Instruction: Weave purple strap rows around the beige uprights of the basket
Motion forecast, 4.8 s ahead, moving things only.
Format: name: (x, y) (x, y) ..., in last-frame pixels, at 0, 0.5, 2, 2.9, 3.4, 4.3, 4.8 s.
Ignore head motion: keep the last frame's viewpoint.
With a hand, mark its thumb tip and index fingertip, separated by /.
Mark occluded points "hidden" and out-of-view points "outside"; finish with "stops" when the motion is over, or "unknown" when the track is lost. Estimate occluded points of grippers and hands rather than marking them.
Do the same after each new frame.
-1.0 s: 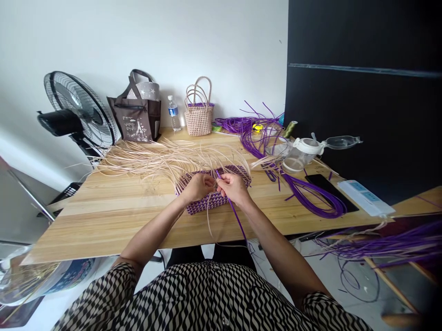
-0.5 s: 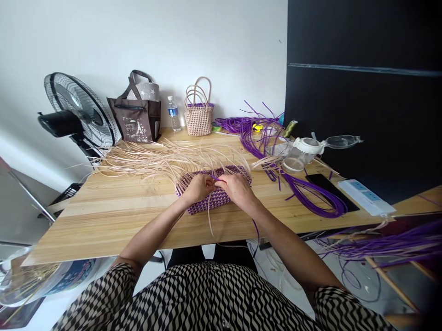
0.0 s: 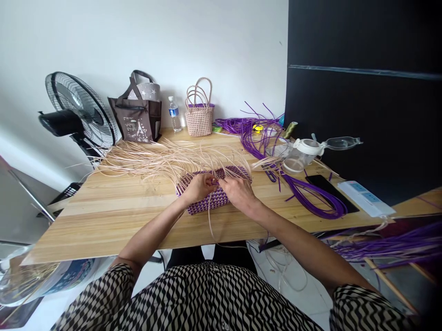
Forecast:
purple weaving strap: (267, 237) hidden (253, 249) (245, 213) stops
beige weaving strap: (209, 213) (208, 214) (216, 216) (231, 183) (276, 162) (225, 175) (246, 181)
right hand: (225, 184)/(222, 185) (222, 191)/(220, 192) (216, 196)/(214, 199) (242, 182)/(238, 176) (373, 174)/(367, 155) (218, 184)/(215, 185) (215, 182)/(215, 185)

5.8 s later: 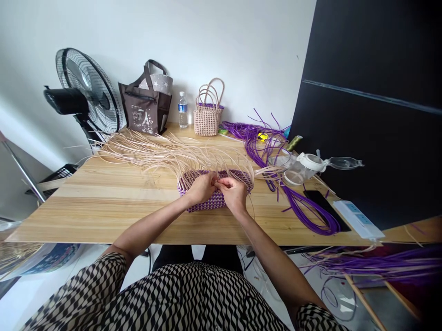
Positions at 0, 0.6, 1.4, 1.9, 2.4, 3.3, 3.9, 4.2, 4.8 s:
purple weaving strap: hidden hidden (246, 229) (251, 247) (248, 252) (250, 243) (247, 241) (248, 247) (238, 235)
beige weaving strap: (249, 195) (247, 188) (242, 182) (249, 195) (248, 197) (235, 182) (236, 185) (240, 192) (238, 189)
left hand: (215, 187)/(217, 184) (214, 187)/(217, 186) (218, 188)/(212, 186) (218, 185)/(216, 184) (213, 185)/(215, 188) (209, 185)/(216, 188) (210, 187)/(213, 192) (210, 189)/(212, 194) (210, 190)/(209, 193)
right hand: (217, 182)/(217, 183) (215, 183)/(219, 182) (219, 190)/(215, 184) (219, 189)/(216, 184) (220, 189)/(216, 188) (220, 193)/(214, 190) (220, 192)/(216, 192) (214, 193)/(216, 194) (218, 196)/(218, 197)

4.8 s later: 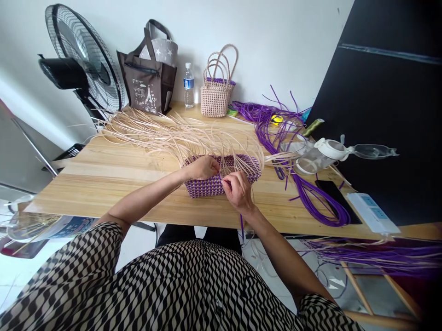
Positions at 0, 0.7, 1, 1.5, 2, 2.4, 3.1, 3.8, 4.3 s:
purple weaving strap: (242, 221) (252, 217) (256, 226) (261, 235) (261, 226) (265, 231) (272, 240) (273, 246) (256, 219)
beige weaving strap: (245, 175) (241, 166) (243, 165) (248, 171) (241, 166) (242, 167) (245, 165) (245, 167) (240, 159)
right hand: (223, 180)/(223, 182) (226, 179)/(224, 183) (229, 175)/(223, 178) (221, 177)/(220, 179) (223, 178)/(224, 186) (223, 179)/(224, 187) (224, 178)/(223, 185) (222, 181)/(223, 178) (218, 170)/(219, 170)

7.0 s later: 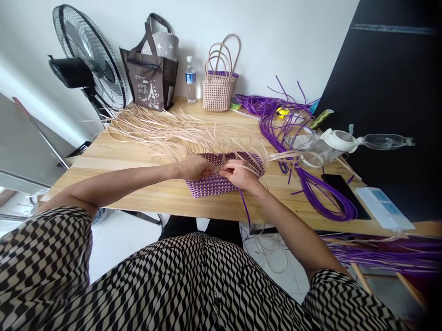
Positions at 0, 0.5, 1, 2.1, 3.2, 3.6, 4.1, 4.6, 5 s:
purple weaving strap: (246, 208) (246, 208) (246, 208) (246, 208) (246, 208) (260, 207) (277, 215) (260, 200) (260, 200)
beige weaving strap: (240, 166) (233, 160) (236, 159) (241, 155) (244, 158) (246, 159) (246, 159) (247, 153) (244, 155)
left hand: (205, 172)/(207, 177) (221, 167)/(218, 170) (226, 173)/(219, 174) (220, 183)/(212, 175) (220, 173)/(216, 175) (231, 171)/(219, 175) (223, 175)/(220, 179) (222, 165)/(220, 169) (222, 165)/(221, 170)
right hand: (221, 172)/(221, 173) (225, 160)/(223, 164) (224, 159)/(226, 165) (221, 172)/(227, 175) (229, 160)/(231, 170) (229, 172)/(232, 174) (237, 171)/(236, 178) (225, 164)/(230, 171) (226, 167)/(230, 173)

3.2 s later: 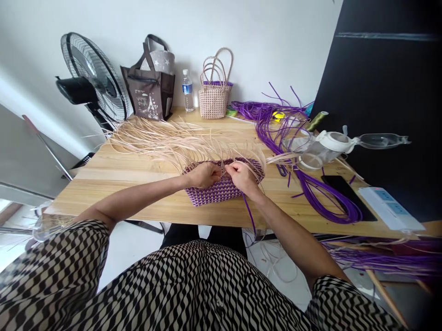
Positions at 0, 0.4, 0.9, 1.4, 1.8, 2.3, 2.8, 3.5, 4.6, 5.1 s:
purple weaving strap: (249, 212) (255, 212) (271, 220) (250, 205) (250, 205) (250, 205) (250, 205) (250, 205) (272, 217) (272, 222)
beige weaving strap: (240, 163) (241, 164) (241, 164) (242, 158) (240, 160) (239, 158) (236, 161) (239, 162) (227, 160) (225, 160)
left hand: (217, 179)/(213, 181) (228, 176)/(216, 181) (220, 181)/(217, 185) (218, 171)/(217, 175) (219, 171)/(218, 176) (223, 188)/(215, 182) (221, 182)/(218, 182) (224, 177)/(217, 179) (228, 169)/(223, 174) unknown
right hand: (225, 166)/(228, 176) (227, 178)/(230, 180) (234, 177)/(234, 183) (221, 170)/(227, 177) (223, 173)/(227, 179) (221, 174)/(226, 179) (221, 168)/(226, 174) (229, 165)/(231, 171) (235, 176)/(235, 182) (236, 178)/(236, 184)

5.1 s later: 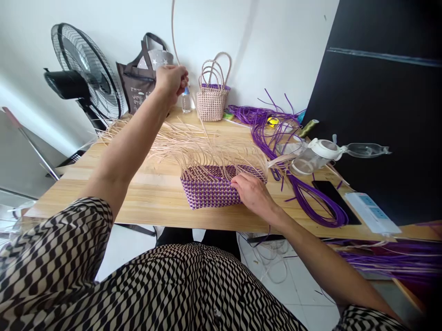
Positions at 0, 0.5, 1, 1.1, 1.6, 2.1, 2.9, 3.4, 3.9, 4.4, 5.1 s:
unfinished purple and beige woven basket: (222, 187) (222, 188) (222, 192) (222, 193) (221, 194) (222, 196) (223, 197) (223, 195) (224, 199) (223, 199) (223, 196)
purple weaving strap: (269, 228) (270, 229) (273, 227) (274, 224) (266, 217) (266, 217) (274, 227) (269, 227) (269, 227) (277, 231) (276, 235)
beige weaving strap: (223, 164) (221, 164) (224, 172) (225, 173) (223, 172) (223, 175) (226, 179) (225, 169) (226, 168) (228, 180) (227, 178)
right hand: (232, 183)/(232, 188) (233, 183)/(232, 187) (232, 182)/(232, 187) (230, 182)/(231, 188) (220, 184)/(225, 188) (220, 189)/(229, 192) (231, 189)/(232, 194) (223, 169)/(223, 175) (222, 167)/(225, 171) (231, 191)/(233, 195) (233, 185)/(233, 189)

